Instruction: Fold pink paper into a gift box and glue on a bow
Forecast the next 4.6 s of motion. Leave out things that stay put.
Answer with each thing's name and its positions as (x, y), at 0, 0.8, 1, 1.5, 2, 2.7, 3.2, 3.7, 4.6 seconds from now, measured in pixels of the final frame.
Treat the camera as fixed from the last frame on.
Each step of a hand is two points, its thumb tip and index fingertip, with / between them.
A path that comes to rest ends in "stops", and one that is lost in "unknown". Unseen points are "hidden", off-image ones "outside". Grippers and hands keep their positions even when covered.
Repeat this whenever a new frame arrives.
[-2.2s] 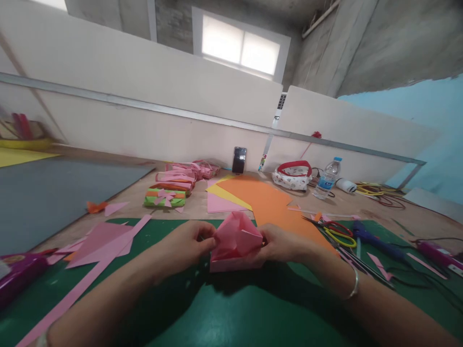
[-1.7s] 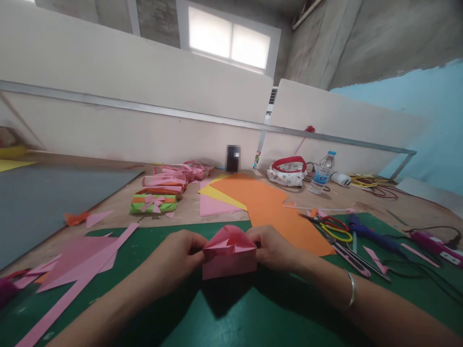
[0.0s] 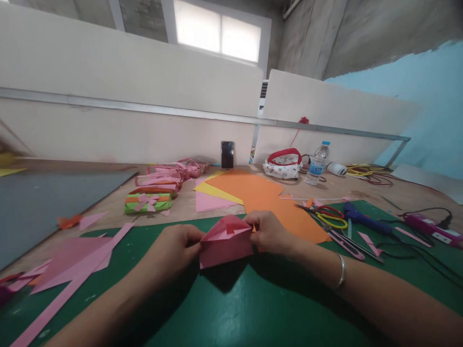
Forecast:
folded pink paper box: (226, 243) (225, 241) (225, 240) (223, 234) (222, 231) (226, 239) (227, 241) stops
left hand: (207, 243)/(209, 255) (203, 241)/(208, 243) (202, 239)/(207, 242) (210, 236)/(205, 242) (216, 238)/(212, 245) (225, 244)/(223, 254) (226, 245)/(221, 257) (214, 255)/(218, 249) (212, 254)/(213, 255)
right hand: (242, 237)/(238, 238) (239, 230)/(241, 233) (241, 229)/(240, 233) (236, 240)/(235, 233) (234, 241)/(235, 235) (234, 243)/(241, 241) (233, 246)/(228, 242) (247, 246)/(239, 242) (245, 247)/(242, 246)

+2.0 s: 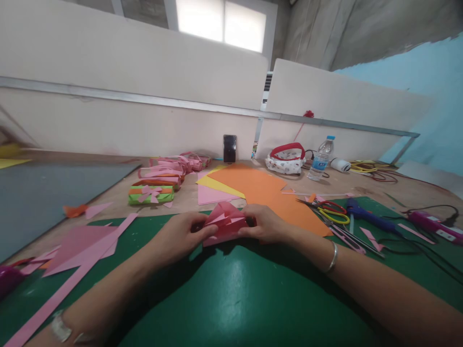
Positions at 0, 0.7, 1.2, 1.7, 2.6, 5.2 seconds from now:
folded pink paper box: (224, 224) (228, 231) (229, 233) (230, 235) (228, 235) (201, 259)
left hand: (218, 229)/(214, 237) (227, 236)/(224, 246) (228, 237)/(223, 248) (216, 246)/(220, 240) (214, 245)/(215, 246) (182, 283)/(190, 285)
right hand: (236, 233)/(237, 227) (235, 235)/(242, 234) (234, 238)/(230, 234) (248, 238)/(241, 234) (246, 239)/(244, 239) unknown

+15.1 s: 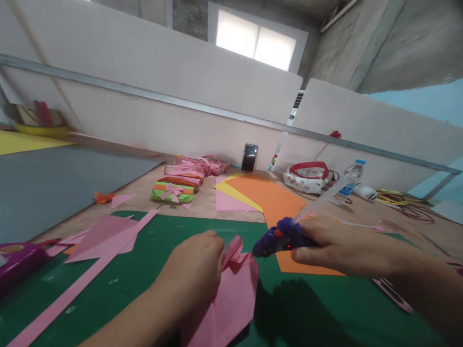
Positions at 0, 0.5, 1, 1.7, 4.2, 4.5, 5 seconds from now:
folded pink paper box: (227, 297) (232, 296) (235, 294) (234, 289) (225, 295) (231, 299) (244, 291)
blue hot glue gun: (279, 238) (269, 240) (268, 241) (272, 242) hidden (427, 266) (427, 266)
left hand: (226, 249)/(217, 270) (225, 257)/(217, 276) (225, 255)/(215, 276) (225, 258)/(216, 281) (187, 311)/(219, 259) (195, 328)/(218, 281) (251, 258)/(242, 272)
right hand: (291, 256)/(287, 257) (277, 254)/(280, 257) (276, 256)/(282, 258) (281, 261)/(290, 262) (363, 246)/(349, 240) (252, 320)/(247, 254) (260, 268)/(251, 234)

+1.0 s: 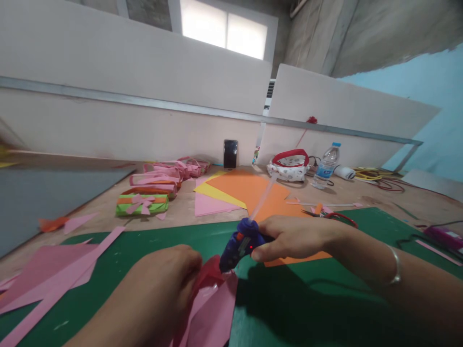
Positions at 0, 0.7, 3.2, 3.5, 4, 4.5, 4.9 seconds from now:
folded pink paper box: (213, 307) (213, 301) (203, 310) (209, 314) (216, 306) (233, 284) (228, 259)
blue hot glue gun: (242, 244) (247, 245) hidden (393, 236) stops
left hand: (201, 266)/(192, 291) (200, 269)/(193, 296) (154, 342)/(196, 270) outside/(196, 296) (222, 268)/(215, 283) (231, 277)/(234, 280) (228, 255)/(231, 249)
right hand: (250, 259)/(262, 257) (257, 262)/(269, 260) (338, 230)/(327, 225) (229, 334)/(227, 259) (234, 276)/(223, 239) (242, 253)/(241, 250) (246, 256)/(241, 251)

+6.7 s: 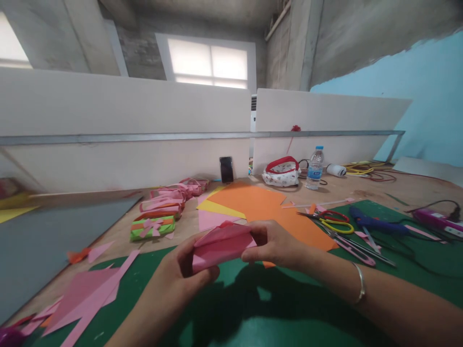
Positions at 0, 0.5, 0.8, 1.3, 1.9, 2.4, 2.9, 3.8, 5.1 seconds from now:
folded pink paper box: (223, 246) (224, 252) (225, 253) (224, 266) (227, 254) (224, 267) (225, 267) (228, 252) (228, 288)
left hand: (224, 265)/(220, 237) (225, 265)/(223, 244) (225, 270)/(220, 240) (237, 293)/(227, 257) (211, 256)/(219, 238) (195, 256)/(207, 252) (208, 248)/(212, 252) (216, 249)/(219, 260) (214, 275)/(212, 285)
right hand: (241, 264)/(235, 249) (242, 268)/(232, 243) (243, 272)/(230, 245) (239, 284)/(226, 255) (239, 270)/(227, 244) (241, 260)/(224, 252) (242, 257)/(226, 251) (248, 245)/(247, 255) (247, 264)/(243, 271)

